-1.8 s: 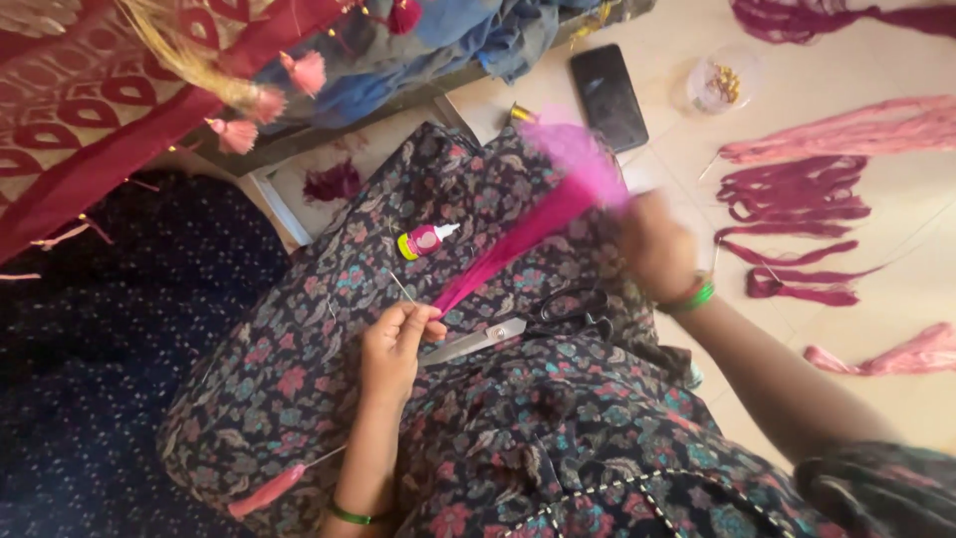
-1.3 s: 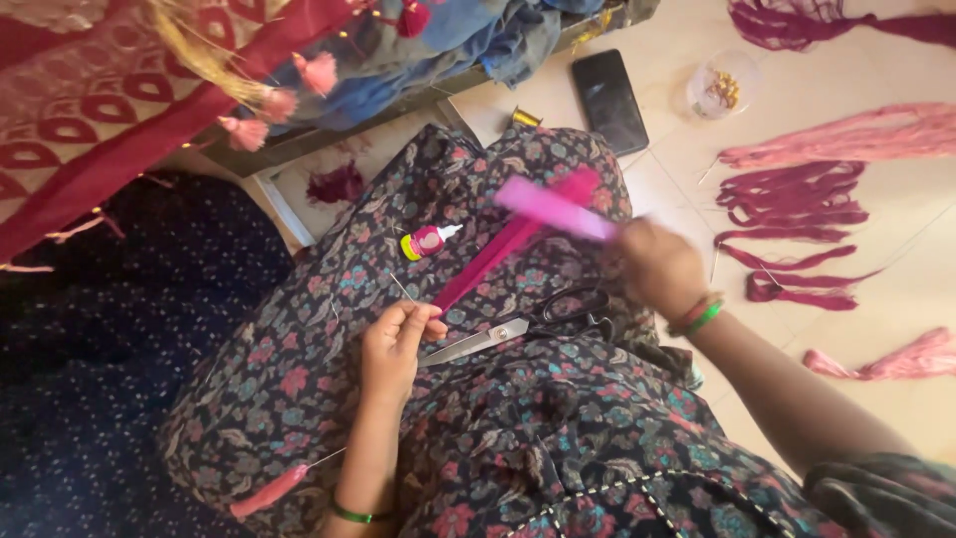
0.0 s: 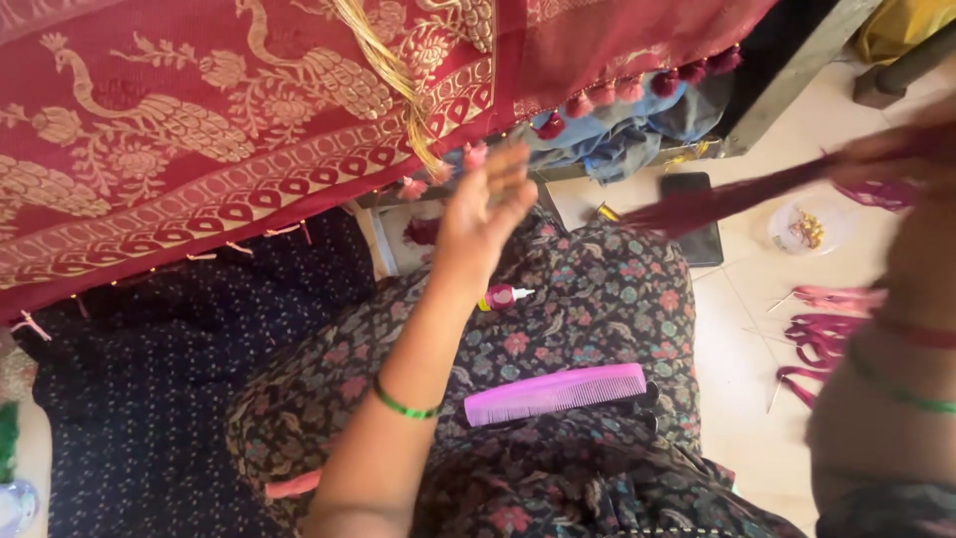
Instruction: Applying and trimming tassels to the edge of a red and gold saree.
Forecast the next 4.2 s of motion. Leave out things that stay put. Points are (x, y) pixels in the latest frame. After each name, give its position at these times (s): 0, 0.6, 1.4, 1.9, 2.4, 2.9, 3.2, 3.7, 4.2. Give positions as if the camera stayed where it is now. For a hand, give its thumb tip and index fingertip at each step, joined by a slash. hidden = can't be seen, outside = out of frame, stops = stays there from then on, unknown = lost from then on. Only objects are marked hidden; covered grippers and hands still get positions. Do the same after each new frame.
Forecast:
magenta silk thread bundle: (739, 194) (624, 244) hidden hidden hidden hidden hidden hidden hidden
red and gold saree: (344, 105) (347, 110) (364, 113) (365, 114) (370, 112) (370, 108) (366, 104) (363, 109) (364, 112)
left hand: (532, 191)/(530, 179) (532, 158)/(527, 157) (567, 216)/(568, 203) (567, 217)/(568, 204) (560, 220)/(559, 212) (553, 218)/(564, 215) stops
right hand: (923, 156)/(858, 142) (633, 191)/(621, 176) (617, 189)/(592, 171) (616, 189)/(592, 171) (619, 191)/(595, 174) (611, 190)/(586, 168) (605, 186)/(583, 166) stops

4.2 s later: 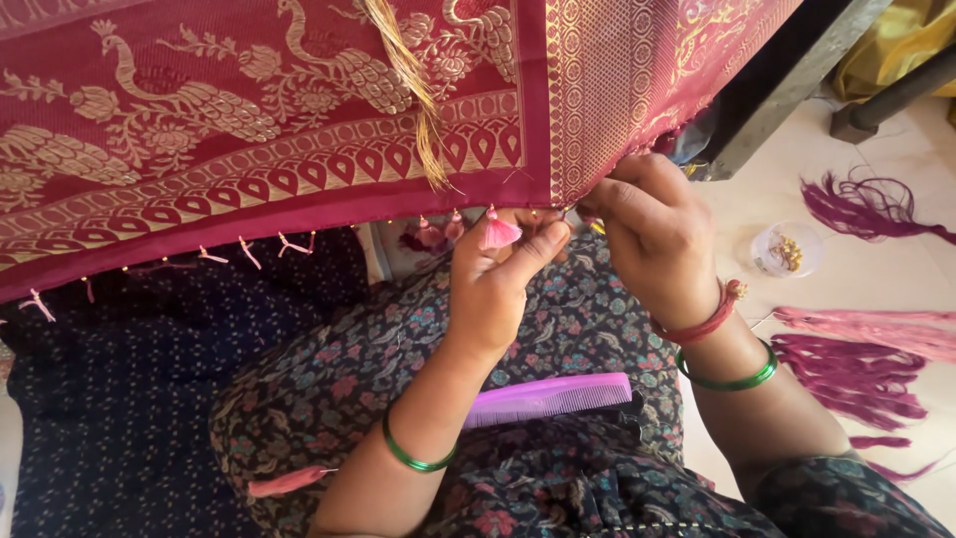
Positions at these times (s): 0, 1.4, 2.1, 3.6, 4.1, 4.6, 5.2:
magenta silk thread bundle: hidden (565, 228) (565, 238) (736, 107) (731, 250) (562, 238) (561, 227)
red and gold saree: (373, 117) (374, 108) (353, 114) (364, 108) (385, 120) (359, 104) (345, 103)
left hand: (555, 232)/(558, 223) (545, 223)/(546, 207) (573, 191)/(590, 185) (577, 199)/(589, 203) (585, 228)/(586, 207) (562, 217)/(579, 216) (554, 193)/(572, 193)
right hand: (605, 203)/(582, 184) (630, 194)/(628, 185) (608, 189)/(610, 192) unknown

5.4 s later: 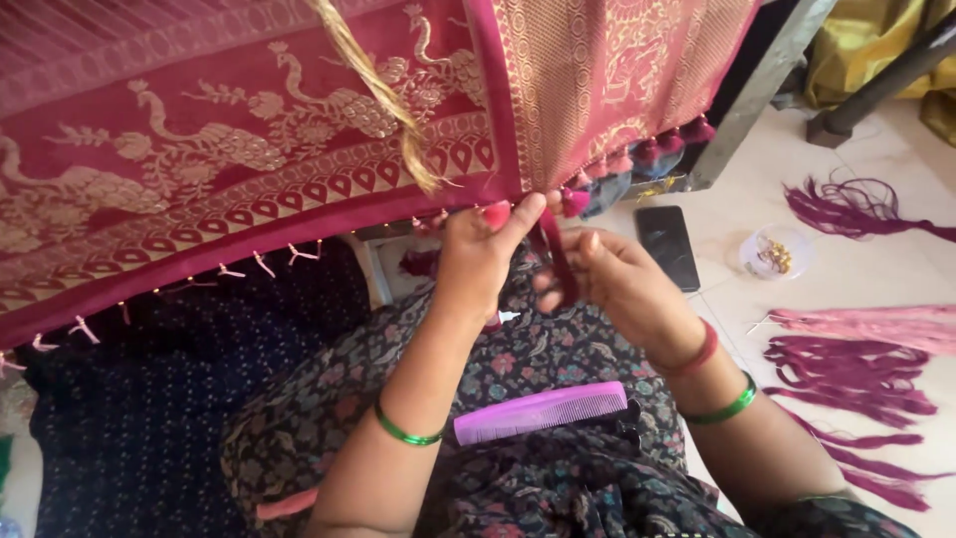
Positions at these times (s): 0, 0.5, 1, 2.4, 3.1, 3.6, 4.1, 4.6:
pink plastic comb: (541, 411) (541, 411) (541, 411) (545, 402) (647, 203) (666, 223) (700, 249) (710, 218)
magenta silk thread bundle: (557, 254) (560, 247) (555, 259) (535, 238) (524, 228) (534, 227) (539, 241) (538, 249)
left hand: (537, 204)/(546, 207) (541, 231)/(547, 221) (546, 222)/(561, 217) (540, 189)/(556, 200) (535, 193)/(552, 203) (541, 191)/(558, 207) (543, 198)/(555, 200) (532, 195)/(546, 198)
right hand: (595, 232)/(549, 246) (562, 268)/(547, 295) (561, 198)/(552, 201) (549, 414)/(533, 399) (614, 219)/(581, 204) (619, 234)/(594, 237) (667, 249)/(666, 244) (691, 233)/(720, 219)

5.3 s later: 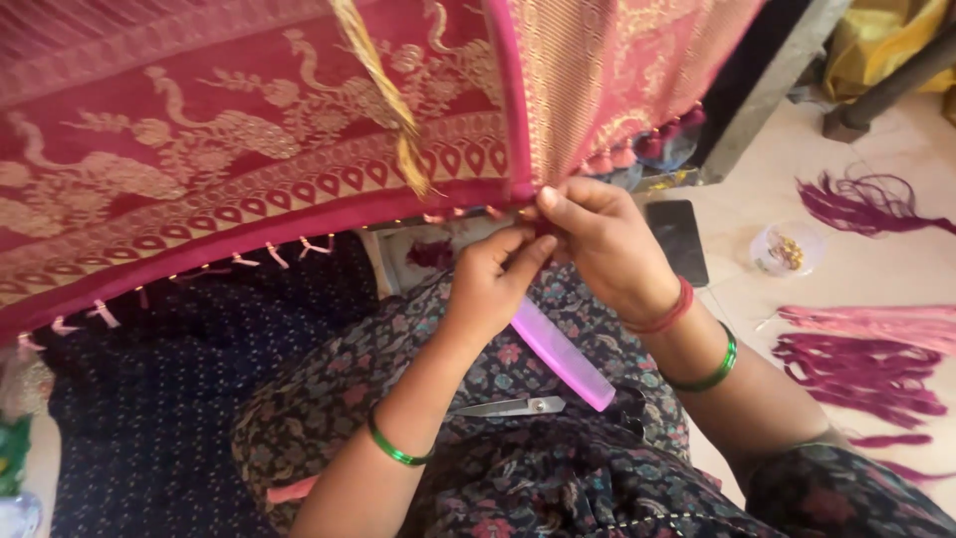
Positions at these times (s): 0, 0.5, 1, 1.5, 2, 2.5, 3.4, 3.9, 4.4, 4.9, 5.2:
magenta silk thread bundle: (544, 227) (566, 287) (552, 237) (560, 243) (570, 251) (547, 228) (550, 259) (536, 251) (519, 281) (470, 237) (485, 237)
red and gold saree: (344, 120) (355, 134) (347, 133) (344, 135) (351, 132) (343, 134) (355, 147) (341, 146) (332, 142) (320, 158) (317, 157)
left hand: (546, 239)/(547, 229) (570, 225)/(584, 218) (556, 208)/(564, 212) (548, 208)/(556, 187) (554, 212)/(568, 210) (527, 207)/(544, 206) (549, 217)/(564, 223) (542, 222)/(549, 223) (538, 233)/(551, 234) (489, 214)/(487, 203) (503, 220)/(497, 211)
right hand: (555, 195)/(545, 212) (582, 236)/(557, 249) (538, 185)/(542, 179) (479, 182)/(478, 173) (598, 294)/(598, 283) outside (588, 312)/(588, 234) (607, 249)/(595, 245) (528, 224)/(503, 214) (491, 174)/(475, 167) (495, 189)/(478, 182)

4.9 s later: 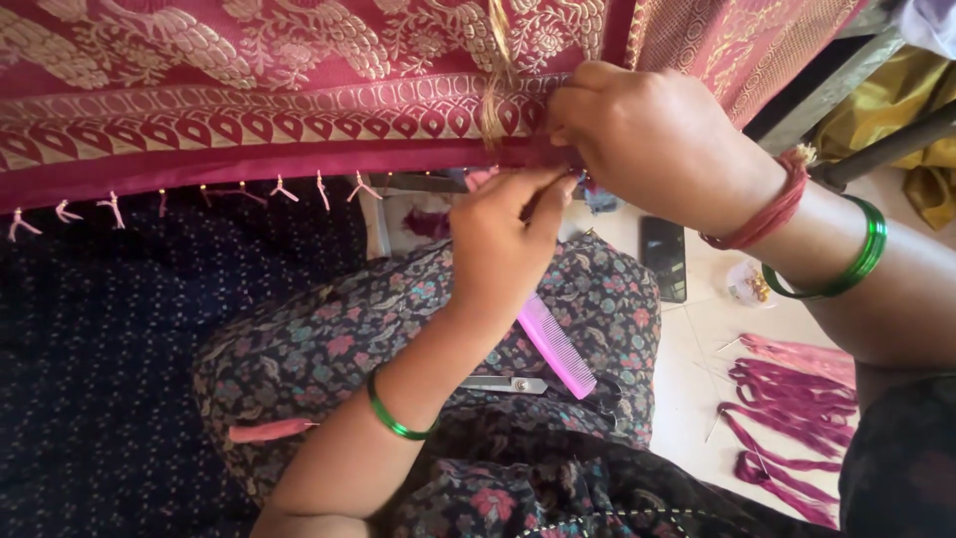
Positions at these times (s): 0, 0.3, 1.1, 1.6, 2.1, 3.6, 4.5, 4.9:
magenta silk thread bundle: (538, 202) (550, 205) (586, 200) (571, 228) (550, 257) (568, 194) (556, 233) (587, 215)
red and gold saree: (403, 87) (397, 85) (406, 73) (422, 70) (411, 75) (417, 59) (422, 49) (442, 55)
single gold thread strand: hidden hidden (593, 191) (618, 215) (593, 217) (584, 211) (598, 172) (601, 190)
left hand: (563, 181)/(563, 171) (574, 191)/(568, 181) (581, 207)/(587, 195) (582, 205)/(586, 199) (579, 207)/(586, 201) (569, 198)/(570, 185) (575, 199)/(580, 188) (594, 201)/(590, 191)
right hand: (578, 141)/(564, 130) (588, 154)/(574, 144) (601, 210)/(616, 163) (662, 211)/(689, 179) (608, 230)/(612, 211) (630, 237)/(610, 226) (621, 171)/(622, 162) (614, 191)/(606, 186)

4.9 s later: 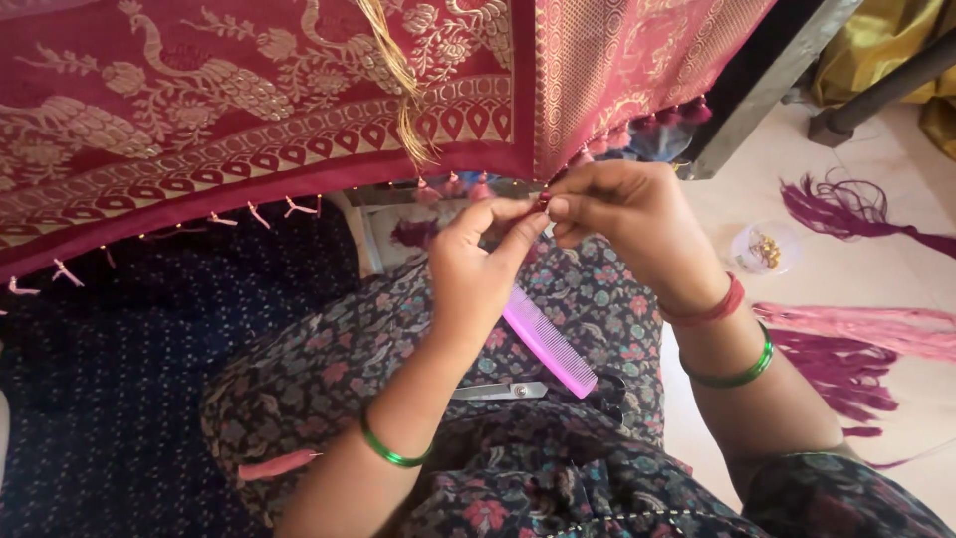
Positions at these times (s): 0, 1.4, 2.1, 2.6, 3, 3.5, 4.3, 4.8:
magenta silk thread bundle: (536, 232) (536, 199) (535, 243) (539, 217) (524, 253) (556, 241) (539, 222) (554, 188)
single gold thread strand: (545, 205) (548, 196) hidden hidden hidden hidden (544, 190) (569, 198)
left hand: (541, 217)/(536, 206) (549, 219)/(544, 211) (533, 215)/(530, 212) (545, 226)/(544, 219) (557, 243)/(550, 234) (534, 198)/(569, 163) (523, 193)/(516, 201) (557, 210)/(556, 198)
right hand: (557, 204)/(550, 199) (568, 212)/(567, 202) (548, 219)/(533, 200) (565, 227)/(563, 206) (569, 197)/(570, 188) (571, 228)/(571, 215) (601, 218)/(560, 206) (582, 225)/(579, 212)

